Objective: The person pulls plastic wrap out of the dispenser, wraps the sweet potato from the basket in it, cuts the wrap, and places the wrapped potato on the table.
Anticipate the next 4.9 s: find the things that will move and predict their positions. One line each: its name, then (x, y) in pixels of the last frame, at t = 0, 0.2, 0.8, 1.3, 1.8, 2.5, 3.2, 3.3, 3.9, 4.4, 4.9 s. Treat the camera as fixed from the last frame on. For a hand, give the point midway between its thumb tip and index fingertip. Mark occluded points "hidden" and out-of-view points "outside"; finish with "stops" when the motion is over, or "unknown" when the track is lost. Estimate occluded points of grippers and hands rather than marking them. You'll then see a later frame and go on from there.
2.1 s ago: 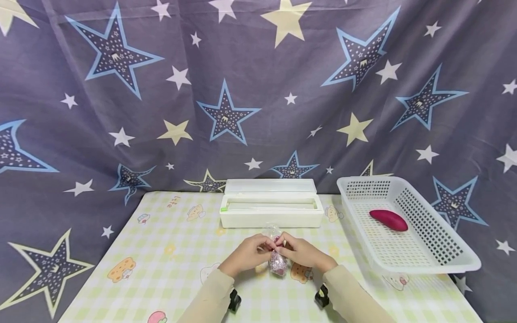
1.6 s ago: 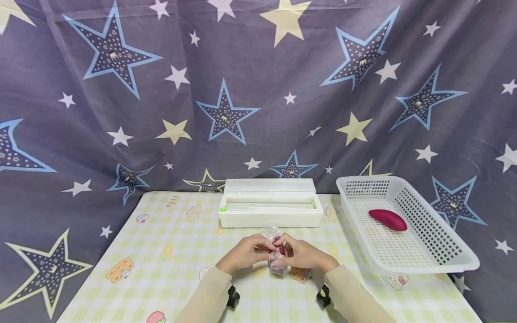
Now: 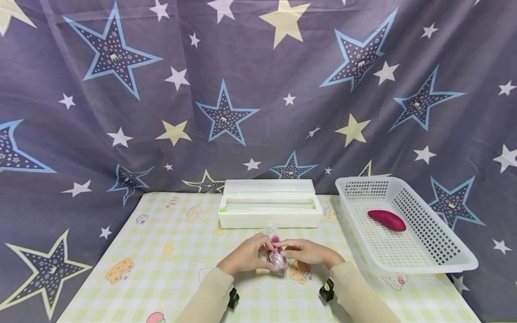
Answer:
left hand: (267, 259) (267, 253) (269, 253) (271, 245) (272, 243) (275, 245) (273, 243) (273, 244) (274, 249) (275, 251) (274, 254)

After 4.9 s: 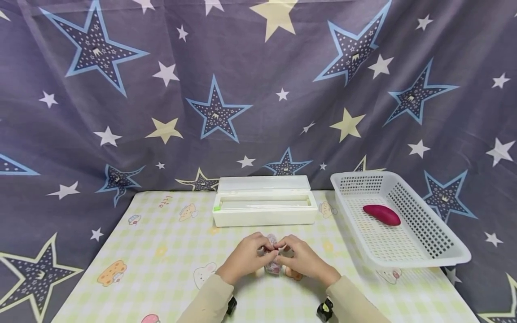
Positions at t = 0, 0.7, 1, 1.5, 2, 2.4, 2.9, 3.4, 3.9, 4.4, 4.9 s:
purple sweet potato in plastic wrap: (273, 256) (270, 254) (267, 251) (266, 248) (264, 248) (265, 250) (268, 249) (272, 245) (264, 242) (257, 240) (245, 235)
left hand: (269, 252) (260, 255) (258, 245) (255, 237) (261, 247) (261, 247) (259, 235) (261, 239) (254, 239) (249, 237) (232, 231)
right hand: (268, 251) (271, 247) (269, 246) (266, 241) (264, 241) (266, 243) (268, 240) (271, 240) (267, 230) (262, 234) (254, 228)

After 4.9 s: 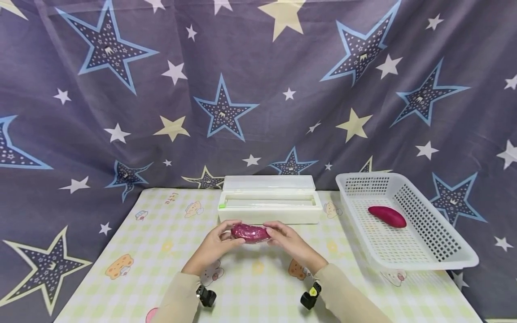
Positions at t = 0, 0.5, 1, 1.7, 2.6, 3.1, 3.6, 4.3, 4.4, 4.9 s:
purple sweet potato in plastic wrap: (250, 233) (237, 230) (219, 223) (212, 221) (201, 222) (200, 222) (199, 221) (197, 224) (192, 222) (192, 222)
left hand: (236, 229) (219, 225) (197, 224) (181, 220) (178, 220) (177, 219) (177, 219) (174, 221) (173, 220) (179, 214)
right hand: (258, 227) (246, 228) (226, 227) (211, 226) (204, 230) (205, 228) (204, 229) (210, 228) (212, 228) (225, 225)

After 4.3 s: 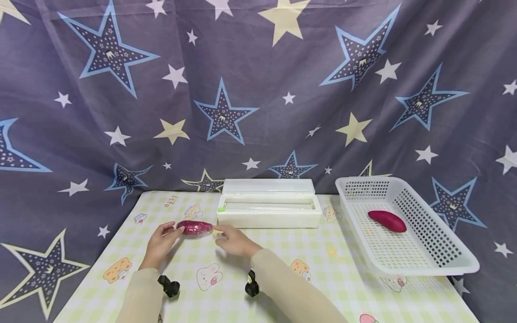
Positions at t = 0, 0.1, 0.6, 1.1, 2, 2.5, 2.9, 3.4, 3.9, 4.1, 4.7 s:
purple sweet potato in plastic wrap: (195, 228) (184, 223) stops
left hand: (173, 223) (172, 223) (179, 217) (201, 211) (223, 207) (227, 205) (228, 208) (228, 208) (228, 207) (228, 206) (228, 202)
right hand: (209, 231) (211, 231) (224, 228) (245, 222) (296, 202) (301, 200) (296, 203) (296, 207) (298, 206) stops

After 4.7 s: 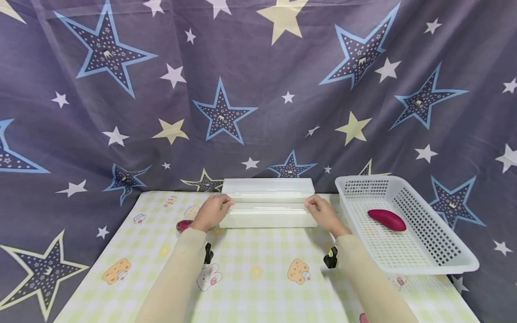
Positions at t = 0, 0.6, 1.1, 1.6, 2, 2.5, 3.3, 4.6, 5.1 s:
clear plastic wrap sheet: (269, 203) (269, 200) (269, 198) (269, 194) (269, 193) (269, 190) (269, 185) (269, 178) (269, 176)
left hand: (228, 202) (226, 195) (226, 192) (224, 188) (222, 184) (221, 181) (217, 172) (211, 161) (210, 159)
right hand: (299, 203) (300, 197) (301, 193) (303, 189) (304, 186) (306, 182) (310, 172) (316, 162) (320, 158)

